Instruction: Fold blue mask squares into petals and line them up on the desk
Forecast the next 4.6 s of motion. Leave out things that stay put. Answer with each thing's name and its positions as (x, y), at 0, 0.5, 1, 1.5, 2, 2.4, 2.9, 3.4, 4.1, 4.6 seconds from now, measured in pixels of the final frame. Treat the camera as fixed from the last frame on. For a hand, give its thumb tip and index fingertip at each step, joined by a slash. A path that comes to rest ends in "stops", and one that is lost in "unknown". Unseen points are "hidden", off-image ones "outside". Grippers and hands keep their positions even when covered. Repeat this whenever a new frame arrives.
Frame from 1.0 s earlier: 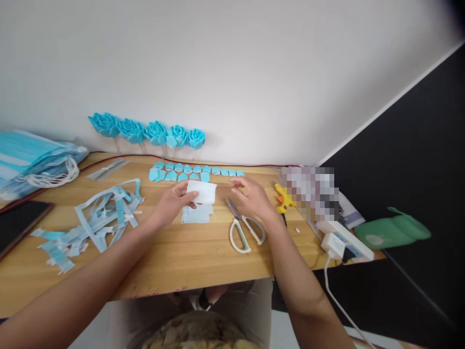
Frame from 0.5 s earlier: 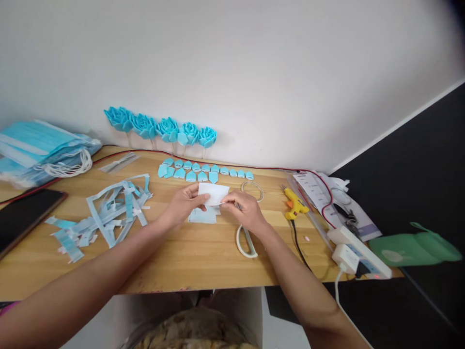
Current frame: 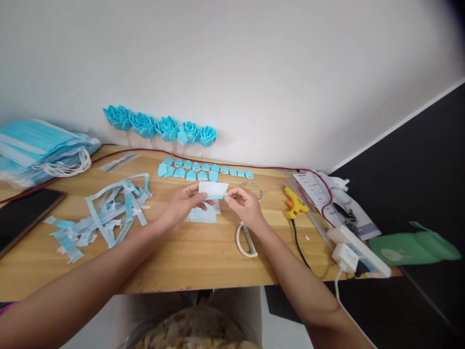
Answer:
left hand: (212, 194)/(214, 191) (215, 195)/(213, 181) (213, 195)/(210, 179) (213, 196)/(213, 180) (215, 198)/(214, 181) (213, 196)/(213, 180) (209, 190)/(211, 181) (205, 183)/(209, 179) (213, 198)/(208, 210) (214, 197)/(207, 210)
right hand: (225, 197)/(227, 199) (225, 197)/(229, 200) (224, 198)/(228, 201) (219, 200)/(219, 206) (221, 199)/(221, 206) (218, 204)/(219, 212) (217, 205)/(219, 214) (218, 203)/(218, 211) (222, 198)/(223, 206) (217, 203)/(224, 211)

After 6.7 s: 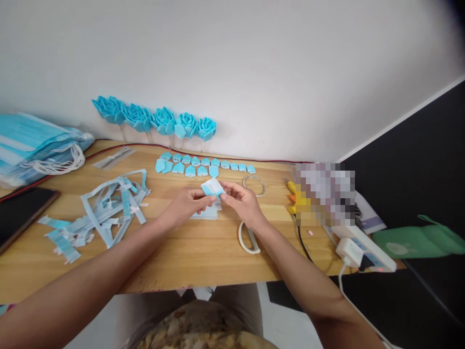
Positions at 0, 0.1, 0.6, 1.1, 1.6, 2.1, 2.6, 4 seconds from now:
blue and white mask square: (213, 188) (213, 188) (216, 192) (217, 192) (218, 192) (221, 200) (219, 195) (216, 202)
right hand: (221, 195)/(218, 185) (220, 196)/(217, 184) (220, 196)/(215, 190) (221, 195)/(216, 188) (219, 197)/(216, 195) (219, 198)/(217, 195) (218, 200)/(219, 197) (225, 199)/(218, 199)

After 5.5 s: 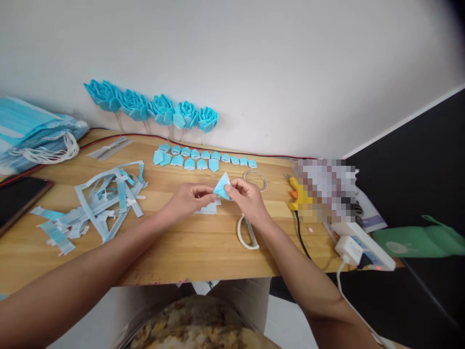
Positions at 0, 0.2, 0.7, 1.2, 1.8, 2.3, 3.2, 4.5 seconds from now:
blue and white mask square: (222, 187) (219, 189) (215, 187) (214, 187) (216, 191) (223, 187) (218, 193) (213, 182)
left hand: (218, 197)/(218, 198) (219, 195)/(215, 202) (214, 190)/(207, 201) (215, 191)/(209, 203) (216, 195)/(208, 206) (212, 190)/(210, 194) stops
right hand: (225, 187)/(229, 193) (221, 190)/(226, 197) (222, 190)/(222, 187) (222, 193)/(221, 193) (222, 191)/(219, 182) (227, 187)/(225, 174) (220, 195)/(215, 179) (258, 183)/(251, 181)

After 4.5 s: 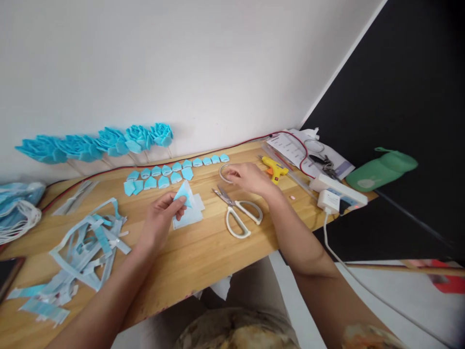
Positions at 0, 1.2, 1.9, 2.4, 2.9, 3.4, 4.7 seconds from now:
wooden toothpick: hidden hidden hidden hidden (204, 187) (196, 194) (192, 213)
right hand: (230, 177)/(225, 177) (219, 188)/(221, 193) (217, 193)/(217, 196) (218, 191)/(219, 194) (206, 188)/(201, 190) (202, 198)/(192, 199) (197, 212)/(184, 207)

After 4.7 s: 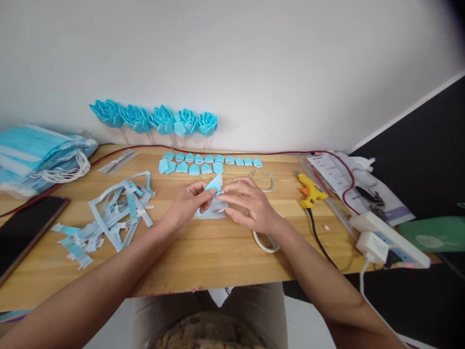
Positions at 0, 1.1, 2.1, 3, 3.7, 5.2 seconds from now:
blue and white mask square: (215, 185) (218, 184) (218, 190) (218, 191) (217, 195) (215, 196)
wooden toothpick: (223, 209) (225, 207) (226, 208) (230, 208) hidden (227, 219)
right hand: (228, 210)/(217, 200) (229, 206)/(218, 196) (229, 208)/(217, 191) (233, 207)/(218, 194) (227, 213)/(222, 179) (231, 218)/(218, 194)

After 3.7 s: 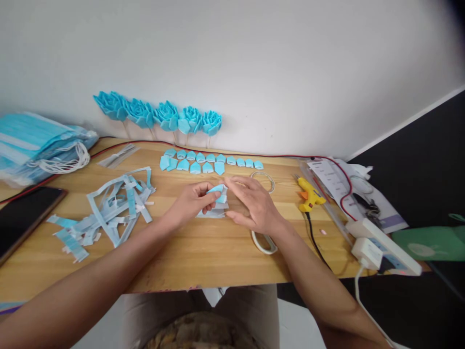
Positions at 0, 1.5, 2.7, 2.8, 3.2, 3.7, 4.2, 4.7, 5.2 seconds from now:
wooden toothpick: hidden (228, 218) (244, 196) (243, 190) (241, 191) (239, 194) (231, 191) (227, 194) (223, 196)
right hand: (228, 213)/(226, 178) (232, 218)/(220, 193) (245, 194)/(233, 170) (248, 187)/(232, 178) (240, 191)/(223, 192) (239, 194)/(223, 194) (236, 192)/(228, 187) (233, 197)/(225, 195) (231, 198)/(222, 198)

